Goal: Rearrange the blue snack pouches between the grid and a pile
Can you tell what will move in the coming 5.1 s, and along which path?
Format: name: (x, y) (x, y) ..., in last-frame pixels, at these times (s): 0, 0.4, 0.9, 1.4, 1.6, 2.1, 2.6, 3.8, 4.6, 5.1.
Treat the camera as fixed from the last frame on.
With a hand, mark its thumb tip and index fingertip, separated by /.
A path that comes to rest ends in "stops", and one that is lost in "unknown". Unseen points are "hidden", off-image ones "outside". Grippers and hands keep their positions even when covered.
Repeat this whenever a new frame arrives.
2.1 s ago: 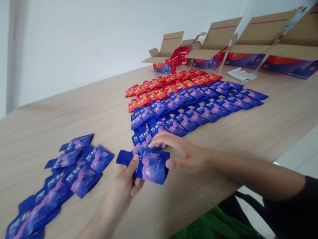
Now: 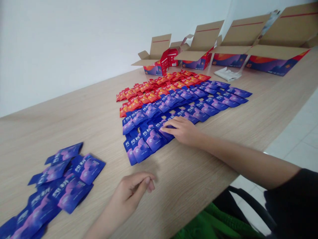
blue snack pouch: (89, 168) (89, 168) (89, 168) (94, 167) (100, 164) hidden hidden (178, 122) (174, 126) (181, 122)
left hand: (150, 178)/(156, 187) (150, 178)/(156, 185) (81, 160)/(78, 156) (96, 167)/(79, 155) (90, 160)/(80, 153) unknown
right hand: (171, 130)/(161, 131) (169, 142)/(160, 131) (169, 139)/(163, 137) (173, 133)/(166, 133) (172, 135)/(166, 137) (173, 134)/(167, 137) (163, 154)/(154, 144) (190, 119)/(178, 119) (180, 133)/(173, 128) (189, 126)/(181, 121)

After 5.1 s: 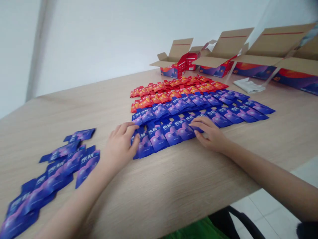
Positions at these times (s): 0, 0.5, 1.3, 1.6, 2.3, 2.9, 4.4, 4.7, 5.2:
blue snack pouch: (88, 167) (88, 167) (78, 169) (116, 183) (216, 110) (194, 121) hidden hidden hidden
blue snack pouch: (62, 151) (62, 151) (62, 151) (62, 151) (62, 151) (62, 151) (62, 151) (62, 155) (51, 153)
left hand: (138, 135)/(140, 129) (70, 175)/(78, 167) (68, 177)/(68, 160) (111, 188)/(116, 184) (187, 130)/(185, 121) (188, 138)/(187, 126) (32, 175)/(39, 166) (2, 196)/(13, 188) unknown
right hand: (196, 132)/(188, 126) (163, 159)/(156, 166) (96, 174)/(95, 172) (143, 179)/(127, 179) (237, 117)/(225, 110) (201, 129)/(191, 125) (99, 162)/(92, 167) (65, 158)/(62, 150) (60, 151)/(62, 153)

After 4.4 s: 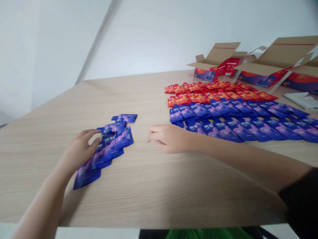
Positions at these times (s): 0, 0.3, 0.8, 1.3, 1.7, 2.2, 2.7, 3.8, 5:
blue snack pouch: (113, 127) (111, 129) (104, 126) (159, 139) (231, 130) (263, 125) (245, 127) hidden hidden
blue snack pouch: (123, 138) (123, 138) (123, 138) (123, 138) (123, 138) (123, 138) (123, 138) (123, 138) (146, 137)
left hand: (100, 138)/(102, 133) (87, 147)/(92, 143) unknown
right hand: (157, 140)/(148, 143) (117, 132)/(114, 125) (115, 125)/(114, 127) (186, 133)/(178, 127) (282, 130)/(275, 127) (289, 125)/(275, 119) (261, 137)/(251, 130) (181, 148)/(173, 153) (168, 137)/(153, 132)

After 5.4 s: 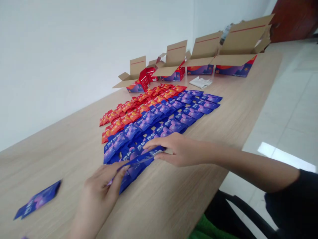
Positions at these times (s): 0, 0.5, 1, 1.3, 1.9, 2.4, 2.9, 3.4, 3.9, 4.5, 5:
blue snack pouch: (142, 157) (188, 114) (185, 117) (186, 116) (183, 118) (184, 118) hidden hidden hidden hidden hidden
blue snack pouch: outside outside outside outside outside outside outside outside outside (103, 216) (166, 144)
left hand: (126, 171)/(130, 167) (175, 128)/(175, 118) (180, 130)/(178, 125) (180, 130)/(178, 125) (180, 131)/(179, 125) (151, 136)/(151, 131) outside outside unknown
right hand: (156, 157)/(144, 152) (197, 108)/(186, 108) (189, 118)/(180, 118) (193, 117)/(186, 116) (188, 127)/(181, 122) (193, 125)/(185, 121) (141, 175)/(139, 183) outside outside (106, 213)/(100, 213) (178, 134)/(176, 135)

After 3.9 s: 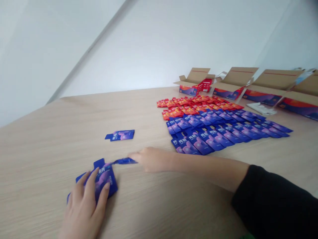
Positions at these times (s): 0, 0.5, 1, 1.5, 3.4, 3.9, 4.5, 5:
blue snack pouch: (124, 161) (187, 161) (239, 137) (259, 126) hidden hidden hidden hidden
blue snack pouch: (105, 179) (105, 179) hidden hidden hidden hidden (266, 137) (297, 122)
right hand: (143, 164)/(132, 163) (203, 157)/(194, 156) (265, 132)/(261, 132) (275, 125)/(263, 122) (207, 152)/(202, 158) (224, 157)/(220, 161) (283, 144)/(269, 143) (313, 128)/(300, 120)

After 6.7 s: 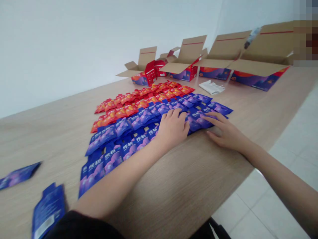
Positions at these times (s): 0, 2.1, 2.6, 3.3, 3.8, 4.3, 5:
blue snack pouch: hidden (218, 107) (223, 109) (111, 121) (109, 131) (110, 131) (112, 131)
right hand: (208, 132)/(201, 119) (223, 107)/(225, 105) (223, 108)/(228, 112) (121, 118)/(114, 116) (115, 126)/(111, 128) (116, 128)/(114, 126) (118, 129)/(115, 125)

